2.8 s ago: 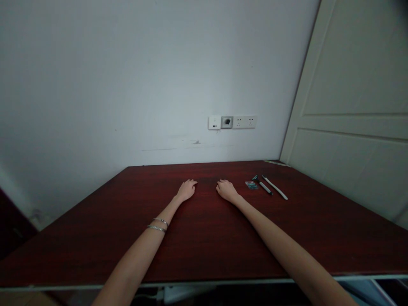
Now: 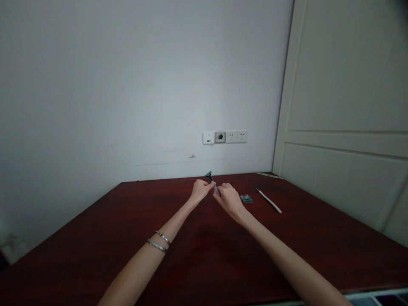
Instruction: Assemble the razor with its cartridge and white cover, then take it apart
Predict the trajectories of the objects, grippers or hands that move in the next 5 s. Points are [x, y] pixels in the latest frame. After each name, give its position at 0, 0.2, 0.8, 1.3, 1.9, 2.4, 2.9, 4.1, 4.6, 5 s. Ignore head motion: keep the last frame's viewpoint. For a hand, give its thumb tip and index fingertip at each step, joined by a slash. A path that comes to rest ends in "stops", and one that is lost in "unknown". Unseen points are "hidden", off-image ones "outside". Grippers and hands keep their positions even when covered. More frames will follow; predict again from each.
grey and black razor handle: [215, 186] [212, 187] [196, 208] [196, 210] [195, 209] [192, 215] stops
clear case with teal cartridges: [246, 199] [246, 199] [246, 199] [247, 198] [245, 197] [222, 197] [212, 201] [206, 207] stops
white toothbrush: [270, 201] [270, 201] [270, 201] [270, 201] [270, 201] [270, 201] [270, 201] [267, 199] [263, 199] [233, 203]
dark teal razor cartridge: [208, 174] [205, 175] [196, 195] [196, 199] hidden hidden hidden hidden [195, 199] [195, 199]
left hand: [215, 182]/[212, 192] [211, 182]/[210, 191] [197, 204]/[194, 209] [197, 207]/[194, 208] [199, 199]/[193, 203] [215, 208]/[213, 196] [214, 210]/[210, 200] [208, 214]/[205, 199] [200, 205]/[199, 199] [204, 212]/[205, 201]
right hand: [216, 191]/[217, 194] [211, 193]/[213, 194] [244, 193]/[239, 187] [249, 203]/[245, 192] [246, 200]/[243, 190] [226, 204]/[223, 183] [215, 209]/[213, 185] [268, 199]/[269, 199] [262, 199]/[263, 200] [234, 203]/[234, 203]

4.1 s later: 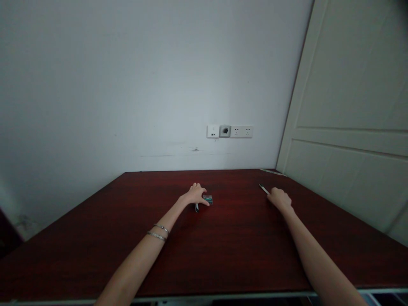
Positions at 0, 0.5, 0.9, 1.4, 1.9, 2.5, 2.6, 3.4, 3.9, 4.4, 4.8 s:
white toothbrush: [270, 195] [265, 195] [234, 197] [217, 201] [217, 204] [219, 207] stops
left hand: [209, 206]/[207, 192] [202, 197]/[201, 192] [206, 205]/[207, 194] [205, 204]/[207, 195] [204, 204]/[207, 194] [182, 189]/[183, 185] [180, 191]/[180, 186] [180, 191]/[180, 189] [180, 192]/[180, 189] [182, 191]/[183, 191] [200, 202]/[193, 207]
right hand: [271, 195]/[271, 195] [264, 195]/[265, 196] [235, 197]/[235, 197] [219, 202]/[219, 200] [217, 204]/[217, 202] [234, 193]/[235, 191] [235, 193]/[235, 191] stops

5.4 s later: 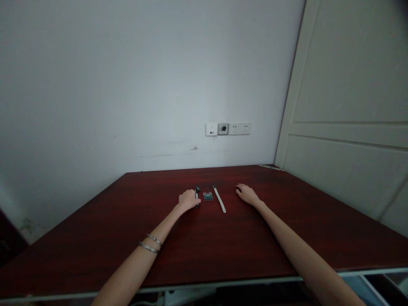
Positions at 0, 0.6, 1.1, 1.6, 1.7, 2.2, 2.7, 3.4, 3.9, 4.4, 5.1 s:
grey and black razor handle: [197, 197] [199, 182] [206, 184] [211, 183] [211, 185] [213, 191] [214, 194] [213, 192] [212, 192] [211, 186] [210, 183]
dark teal razor cartridge: [198, 189] [202, 171] [208, 171] [207, 170] [206, 171] [207, 178] [206, 181] [200, 187] [197, 197] [197, 197] hidden
left hand: [198, 201]/[195, 200] [202, 187]/[199, 191] [208, 190]/[206, 195] [194, 177]/[197, 187] [189, 175]/[194, 183] [199, 172]/[208, 176] [204, 176]/[214, 179] [199, 176]/[209, 179] [193, 177]/[202, 185] [196, 178]/[198, 177] [216, 189]/[215, 187]
right hand: [237, 189]/[236, 186] [212, 178]/[208, 183] [208, 179]/[205, 183] [209, 177]/[209, 180] [209, 178]/[209, 181] [206, 182]/[207, 189] [208, 183]/[207, 192] [208, 182]/[208, 192] [207, 182]/[206, 192] [210, 179]/[207, 182] [209, 181]/[208, 179]

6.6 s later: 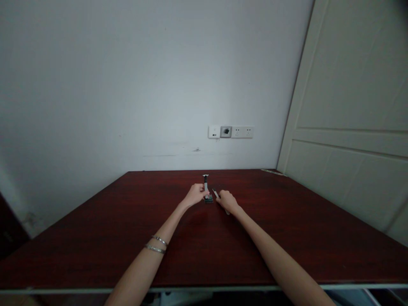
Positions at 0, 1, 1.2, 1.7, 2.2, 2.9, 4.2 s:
white toothbrush: [221, 201] [222, 171] [226, 172] [233, 172] [227, 173] stops
left hand: [209, 193]/[209, 194] [208, 189]/[208, 188] [208, 190]/[208, 189] [206, 188]/[206, 188] stops
right hand: [219, 199]/[219, 198] [225, 173]/[215, 168] [228, 174]/[218, 169] [232, 174]/[223, 170] [229, 175]/[220, 171] stops

